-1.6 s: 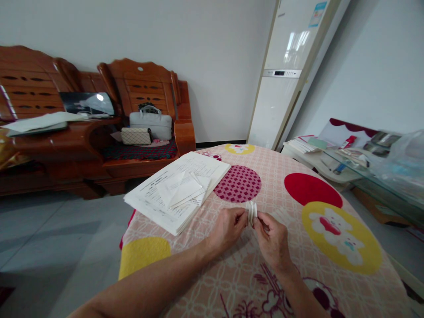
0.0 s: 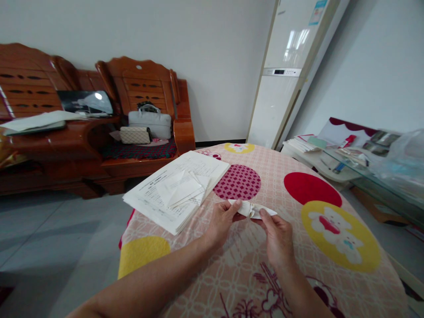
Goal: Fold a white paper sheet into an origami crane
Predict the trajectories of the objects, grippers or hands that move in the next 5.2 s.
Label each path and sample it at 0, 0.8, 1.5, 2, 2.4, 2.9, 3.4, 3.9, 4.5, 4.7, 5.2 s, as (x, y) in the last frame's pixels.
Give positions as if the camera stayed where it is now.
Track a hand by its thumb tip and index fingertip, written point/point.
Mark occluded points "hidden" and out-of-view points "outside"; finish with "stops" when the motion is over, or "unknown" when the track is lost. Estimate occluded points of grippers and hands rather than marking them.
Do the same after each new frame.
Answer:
white origami crane: (251, 210) (251, 209) (256, 209) (253, 212) (252, 212) (257, 208) (258, 215) (256, 210) (255, 212) (257, 216) (258, 215)
left hand: (242, 201)/(245, 210) (239, 199)/(243, 205) (246, 205)/(250, 207) (247, 207)/(249, 208) (247, 206)/(248, 207) (243, 208)/(245, 205) (251, 214)/(251, 217) (247, 209)/(250, 213) (249, 208)/(249, 218) stops
right hand: (261, 210)/(255, 211) (263, 210)/(258, 209) (264, 211)/(262, 208) (260, 212)/(258, 214) (261, 213)/(258, 212) (264, 210)/(261, 210) (268, 209)/(265, 221) (264, 211)/(262, 218) (264, 212)/(261, 223) stops

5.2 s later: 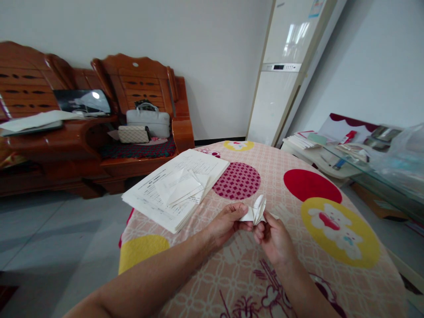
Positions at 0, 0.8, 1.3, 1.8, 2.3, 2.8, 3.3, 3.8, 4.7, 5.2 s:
white origami crane: (257, 212) (258, 214) (253, 213) (248, 219) (256, 216) stops
left hand: (249, 207)/(249, 217) (249, 208)/(249, 220) (248, 208)/(243, 218) (243, 213)/(239, 221) (250, 214)/(246, 221) (250, 213)/(247, 220) (249, 211)/(249, 219) (250, 211)/(248, 218) (252, 220)/(251, 211) (255, 224)/(253, 214)
right hand: (263, 208)/(261, 221) (265, 207)/(266, 224) (263, 209)/(263, 227) (254, 214)/(252, 223) (257, 214)/(257, 221) (260, 211)/(262, 221) stops

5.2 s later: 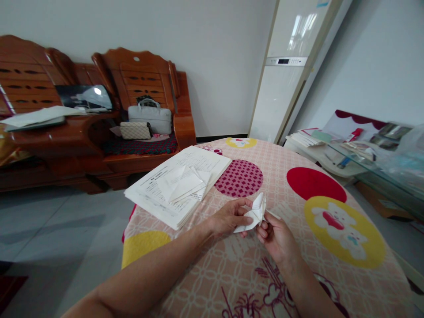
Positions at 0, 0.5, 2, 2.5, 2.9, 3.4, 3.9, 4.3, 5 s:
left hand: (258, 222)/(255, 212) (252, 212)/(255, 200) (252, 214)/(249, 217) (251, 215)/(247, 218) (250, 206)/(249, 207) (253, 209)/(250, 214) (252, 209)/(251, 215) (255, 214)/(255, 220) (252, 210)/(251, 218)
right hand: (263, 210)/(265, 221) (264, 208)/(264, 217) (262, 210)/(260, 221) (258, 212)/(256, 219) (267, 208)/(265, 217) (265, 209)/(265, 218) (268, 206)/(267, 218) (262, 209)/(264, 225) (265, 216)/(257, 204)

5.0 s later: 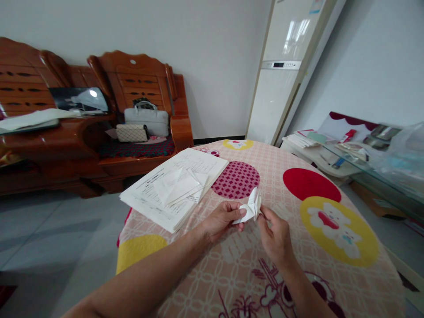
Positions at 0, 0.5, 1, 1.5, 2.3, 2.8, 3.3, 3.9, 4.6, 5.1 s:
left hand: (249, 212)/(247, 219) (251, 212)/(252, 216) (242, 223)/(249, 221) (245, 220)/(257, 209) (241, 217)/(250, 215) (243, 217)/(250, 218) unknown
right hand: (261, 217)/(253, 206) (264, 217)/(257, 219) (259, 216)/(254, 215) (258, 218)/(251, 221) (257, 214)/(252, 219) (259, 215)/(252, 214) (258, 219)/(254, 222) (258, 219)/(255, 222) (258, 219)/(252, 220) (269, 217)/(258, 210)

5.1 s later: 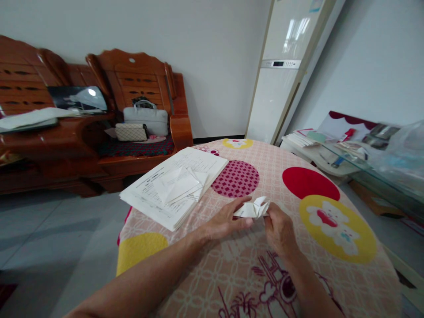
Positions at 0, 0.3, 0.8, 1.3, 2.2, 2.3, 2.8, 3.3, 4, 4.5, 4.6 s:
white origami crane: (254, 209) (251, 221) (247, 229) (240, 212) (241, 210) (241, 211) (242, 218) (236, 235) stops
left hand: (251, 220)/(252, 200) (244, 203)/(248, 207) (251, 212)/(250, 219) (238, 201)/(236, 207) (237, 200)/(236, 207) (239, 200)/(237, 208) (245, 206)/(240, 214) (246, 223)/(237, 227) (243, 224)/(239, 228) stops
right hand: (268, 215)/(257, 208) (268, 217)/(254, 204) (261, 217)/(245, 205) (256, 214)/(254, 219) (253, 217)/(252, 220) (253, 217)/(253, 222) (251, 218)/(251, 225) (247, 227)/(245, 227) (245, 235)/(244, 234) (244, 239)/(242, 237) (244, 239)/(242, 237)

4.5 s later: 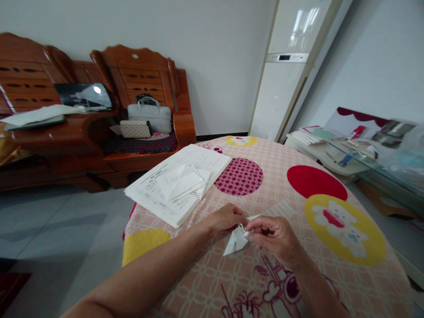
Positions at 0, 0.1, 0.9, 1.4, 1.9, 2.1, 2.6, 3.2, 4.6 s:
white origami crane: (239, 236) (239, 236) (238, 238) (239, 224) (241, 210) (237, 209) (238, 207) (244, 201) (246, 200)
left hand: (248, 225)/(243, 227) (248, 225)/(243, 228) (247, 227)/(243, 230) (245, 217)/(243, 219) (244, 199)/(240, 210) (239, 195)/(239, 206) (232, 188)/(237, 195) (236, 204)/(239, 192) (235, 206)/(234, 208)
right hand: (248, 237)/(246, 235) (248, 237)/(246, 235) (245, 241)/(243, 244) (262, 218)/(258, 209) (253, 220)/(249, 217) (253, 219)/(250, 215) (251, 211)/(245, 203) (252, 212)/(246, 203) (259, 208)/(258, 212)

